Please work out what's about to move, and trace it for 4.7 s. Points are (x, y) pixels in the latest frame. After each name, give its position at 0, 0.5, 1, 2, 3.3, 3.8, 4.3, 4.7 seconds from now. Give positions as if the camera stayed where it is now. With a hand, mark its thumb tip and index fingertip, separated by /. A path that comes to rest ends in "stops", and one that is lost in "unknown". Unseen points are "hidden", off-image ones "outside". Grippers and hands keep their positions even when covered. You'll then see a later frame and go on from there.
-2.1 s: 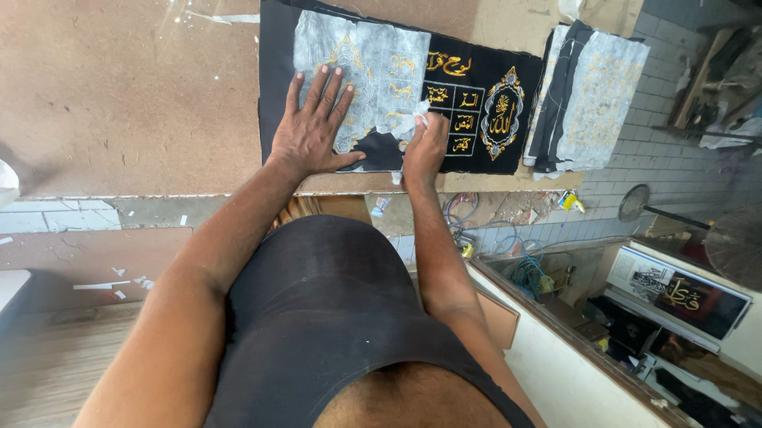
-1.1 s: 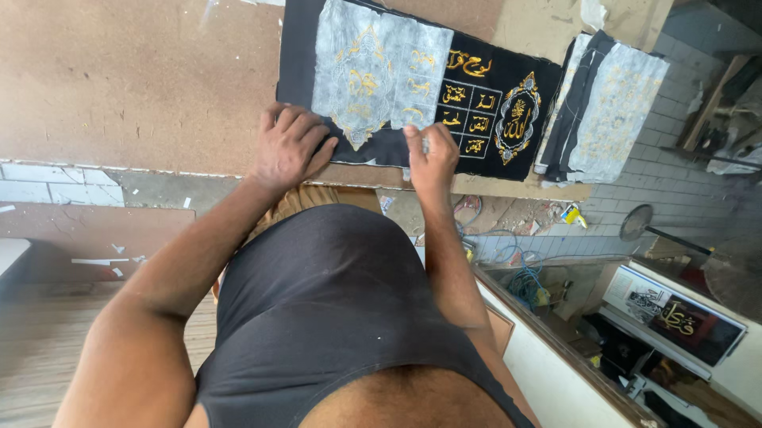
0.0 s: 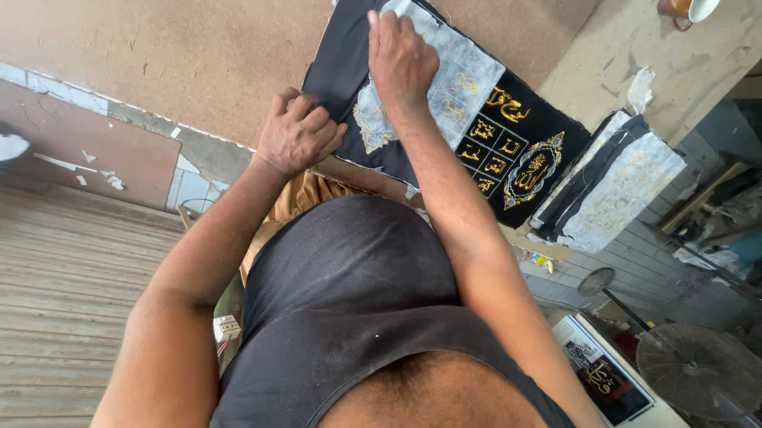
torn white backing paper: (395, 10) (538, 39) (544, 60) (554, 94) hidden (601, 81) hidden hidden
left hand: (343, 126)/(322, 129) (378, 106)/(348, 95) (429, 88)/outside (438, 88)/(408, 6) (445, 112)/(437, 31) (448, 113)/(439, 27) (449, 121)/(465, 77) (448, 125)/(465, 76)
right hand: (375, 18)/(392, 19) (563, 27)/(573, 29) (404, 52)/(436, 9) (580, 87)/(588, 92) (453, 70)/(479, 59) (620, 49)/(642, 39) unknown

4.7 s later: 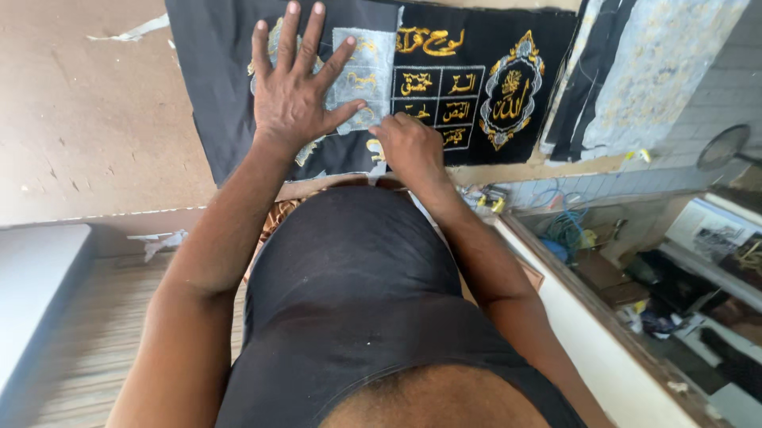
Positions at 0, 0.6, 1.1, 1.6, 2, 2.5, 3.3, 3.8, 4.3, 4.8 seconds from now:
stack of black embroidered cloth panels: (381, 86) (381, 86) (381, 86) (381, 86) (383, 65) (382, 61) (368, 64) (368, 75) (386, 50) (427, 46)
thin white backing strip: hidden hidden hidden (315, 180) (193, 224) (193, 224) hidden hidden hidden hidden
left hand: (359, 104)/(347, 41) (383, 99)/(376, 44) (420, 119)/(417, 60) (278, 90)/(277, 66) (92, 162)/(94, 150) (85, 162)/(76, 149) (230, 104)/(174, 72) (433, 138)/(437, 103) (432, 75)/(401, 12) (441, 78)/(410, 10)
right hand: (371, 127)/(389, 132) (396, 186)/(428, 168) (416, 167)/(420, 176) (340, 198)/(352, 178) (259, 183)/(255, 154) (268, 180)/(267, 156) (295, 151)/(301, 135) (446, 109)/(427, 77) (553, 66)/(554, 64) (566, 94)/(579, 74)

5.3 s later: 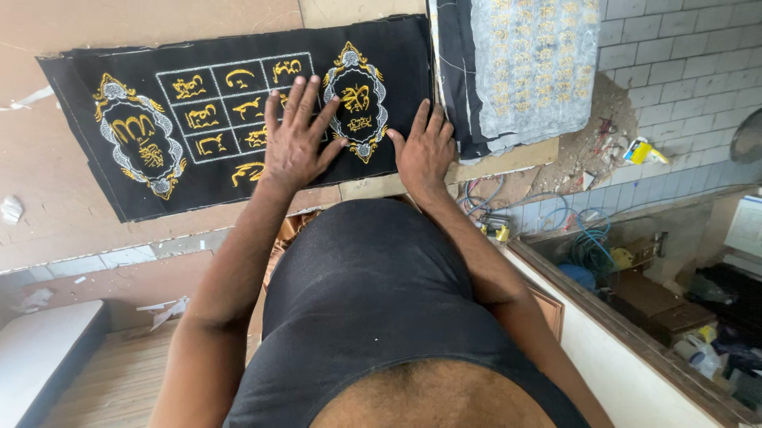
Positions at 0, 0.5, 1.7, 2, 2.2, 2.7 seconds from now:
stack of black embroidered cloth panels: (248, 113) (252, 122) (177, 143) (152, 152) outside (206, 143)
left hand: (344, 142)/(331, 101) (206, 180)/(185, 151) (118, 165)/(115, 156) (97, 156)/(106, 150) (42, 158)/(93, 143) (155, 183)/(156, 165)
right hand: (392, 134)/(428, 105) (400, 139)/(432, 127) (246, 133)/(254, 125) (168, 165)/(171, 155) (141, 223)/(122, 216) (252, 207)/(246, 188)

